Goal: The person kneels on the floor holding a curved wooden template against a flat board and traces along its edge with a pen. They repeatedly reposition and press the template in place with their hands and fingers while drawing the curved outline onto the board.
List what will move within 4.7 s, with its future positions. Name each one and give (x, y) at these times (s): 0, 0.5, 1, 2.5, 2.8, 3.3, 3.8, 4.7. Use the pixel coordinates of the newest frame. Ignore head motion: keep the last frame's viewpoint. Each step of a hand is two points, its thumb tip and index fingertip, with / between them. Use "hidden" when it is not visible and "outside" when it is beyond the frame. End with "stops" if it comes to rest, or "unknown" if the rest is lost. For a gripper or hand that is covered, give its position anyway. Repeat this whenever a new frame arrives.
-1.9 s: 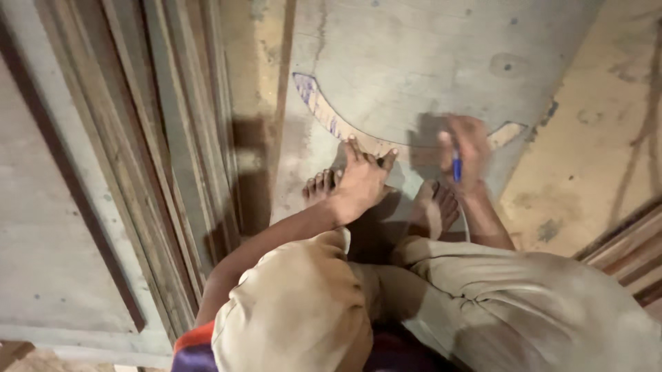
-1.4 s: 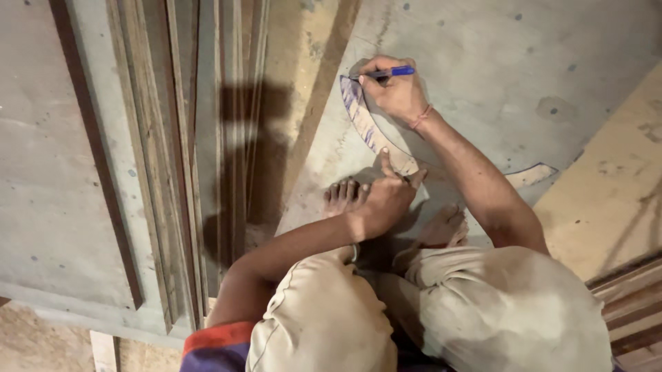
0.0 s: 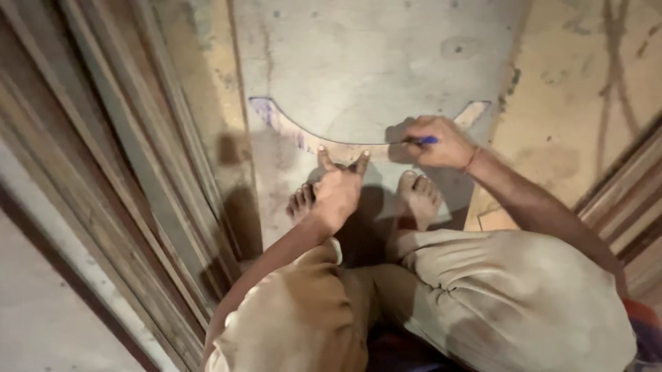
curved wooden template: (364, 152) (366, 153) (366, 153) (379, 149) (383, 149) (385, 150) (386, 150) (374, 151)
blue-capped pen: (420, 141) (494, 95) (510, 98) (465, 179) (389, 201) (319, 200) (272, 153) (429, 232)
left hand: (348, 188)/(363, 152) (354, 193)/(360, 153) (351, 190)/(358, 152) (371, 148)/(380, 151) (383, 157)/(374, 146) (395, 150)/(381, 140) (393, 143)/(391, 141) (394, 143)/(381, 136)
right hand: (411, 147)/(412, 144) (483, 102)/(479, 100) (485, 103)/(486, 97) (455, 160)/(460, 152) (385, 193)/(387, 176) (308, 171)/(298, 151) (265, 125)/(253, 112) (386, 220)/(380, 204)

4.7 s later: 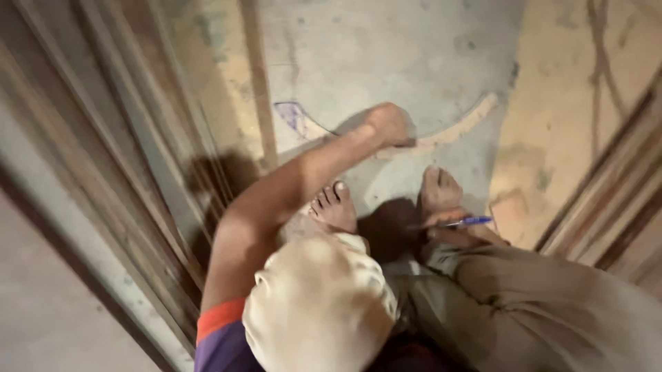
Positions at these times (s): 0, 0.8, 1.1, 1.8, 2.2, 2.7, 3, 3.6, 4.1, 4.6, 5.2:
curved wooden template: (393, 150) (396, 148) (399, 145) (387, 176) (381, 177) (387, 179) (385, 180) (395, 179) (388, 178) (388, 180) (394, 178)
blue-capped pen: (460, 222) (438, 181) (408, 154) (461, 161) (491, 152) stops
left hand: (408, 143)/(394, 137) (393, 228)/(386, 221) (402, 237)/(397, 230) (303, 161)/(289, 136) (298, 151)/(271, 131) (298, 153)/(269, 129) (295, 159)/(267, 136) (305, 159)/(273, 135) (301, 161)/(272, 136) stops
right hand: (417, 215)/(409, 199) (426, 177)/(425, 163) (401, 157)/(391, 148) (444, 156)/(452, 142) (475, 143)/(496, 127) (474, 146)/(494, 130) (473, 144)/(490, 129) (477, 142)/(496, 126) (472, 145)/(499, 126) stops

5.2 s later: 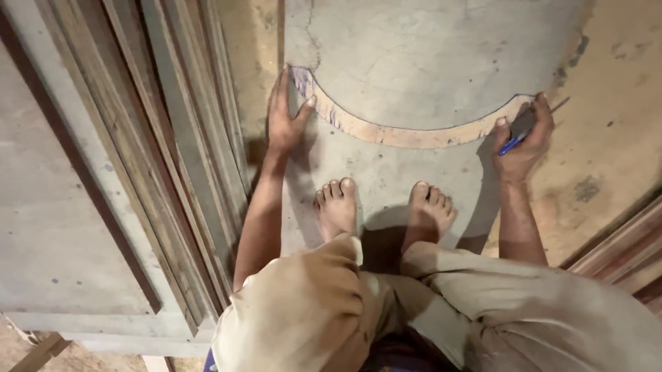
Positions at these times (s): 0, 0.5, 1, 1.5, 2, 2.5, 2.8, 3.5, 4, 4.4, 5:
blue-capped pen: (525, 131) (523, 132) (531, 131) (504, 119) (337, 43) (338, 54) (345, 78) (489, 119) (552, 82) (569, 94) (559, 137)
left hand: (311, 100)/(285, 68) (316, 108)/(299, 83) (404, 180)/(401, 142) (392, 181)/(403, 140) (396, 168)/(407, 138) (393, 165)/(407, 133) (395, 177)/(407, 135) (390, 182)/(405, 137) (389, 183)/(402, 140) (387, 182)/(400, 142) (379, 137)/(398, 140)
right hand: (504, 118)/(540, 99) (502, 118)/(540, 98) (498, 119)/(550, 100) (501, 95)/(493, 70) (311, 55)/(308, 54) (316, 60)/(314, 57) (325, 78)/(321, 73) (476, 127)/(472, 121) (534, 91)/(530, 84) (537, 97)/(536, 92) (543, 114)/(547, 109)

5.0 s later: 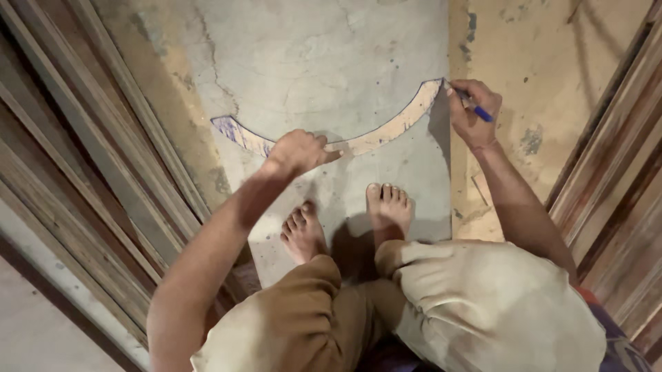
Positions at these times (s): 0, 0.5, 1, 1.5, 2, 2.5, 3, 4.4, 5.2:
curved wooden template: (339, 149) (347, 150) (354, 145) (359, 145) (361, 144) (335, 150) (331, 154) (348, 179) (344, 181)
blue-capped pen: (474, 105) (416, 165) (328, 199) (248, 172) (330, 164) (413, 155) (435, 116) (445, 145) (445, 153)
left hand: (319, 154)/(339, 151) (345, 149)/(346, 147) (362, 146)/(346, 141) (345, 140)/(358, 140) (354, 141)/(356, 139) (299, 143)/(301, 105) (258, 140)/(214, 123) (262, 174)/(229, 155) (264, 177)/(231, 157)
right hand: (452, 90)/(455, 84) (408, 153)/(408, 146) (321, 189)/(308, 176) (241, 154)/(224, 138) (263, 176)/(250, 158) (407, 131)/(410, 120) (427, 103)/(434, 76) (425, 140)/(445, 115) (431, 140)/(450, 116)

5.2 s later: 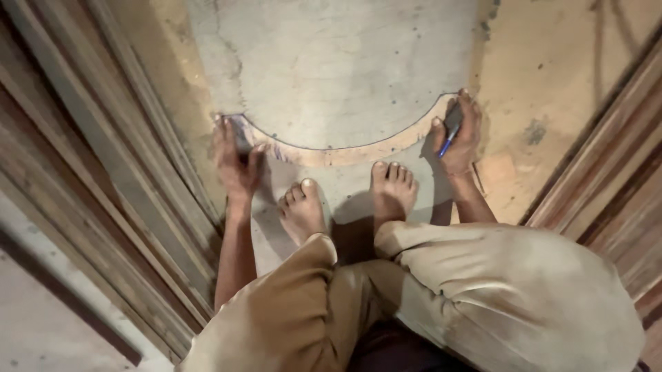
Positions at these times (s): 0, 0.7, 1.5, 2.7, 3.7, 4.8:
blue-capped pen: (453, 134) (453, 132) (451, 133) (463, 120) (250, 96) (410, 136)
left hand: (261, 145)/(226, 121) (258, 147)/(228, 122) (260, 143)/(226, 120) (348, 196)/(343, 156) (339, 174)/(348, 152) (328, 188)/(344, 155)
right hand: (439, 120)/(463, 96) (433, 119)/(460, 95) (434, 119)/(459, 94) (448, 93)/(445, 73) (235, 110)/(229, 106) (402, 142)/(397, 139)

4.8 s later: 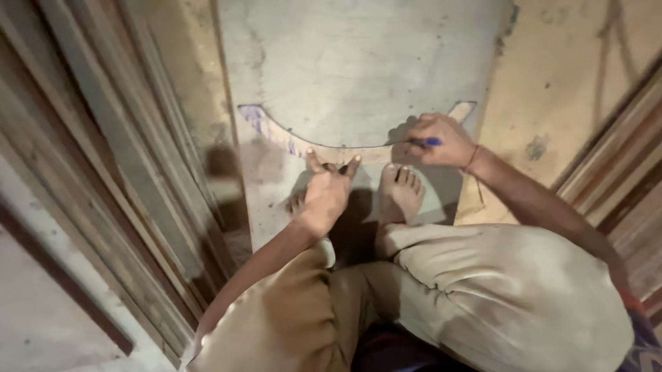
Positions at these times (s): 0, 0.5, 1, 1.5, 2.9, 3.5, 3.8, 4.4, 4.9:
curved wooden template: (354, 155) (353, 156) (352, 157) (356, 156) (366, 155) (372, 153) (375, 156) (369, 153) (360, 154)
blue-capped pen: (423, 142) (485, 96) (494, 91) (519, 105) (380, 206) (301, 178) (255, 161) (341, 215) (427, 237)
left hand: (335, 187)/(354, 156) (336, 190)/(353, 156) (341, 189)/(349, 159) (331, 171)/(355, 154) (363, 160)/(349, 147) (380, 156)/(360, 146) (383, 156)/(363, 146) (377, 154)/(358, 144) (342, 182)/(360, 176)
right hand: (414, 148)/(409, 144) (469, 105)/(463, 101) (468, 102)/(465, 97) (487, 105)/(486, 99) (363, 193)/(371, 173) (277, 165)/(266, 142) (248, 133)/(239, 117) (322, 200)/(314, 186) (410, 216)/(412, 206)

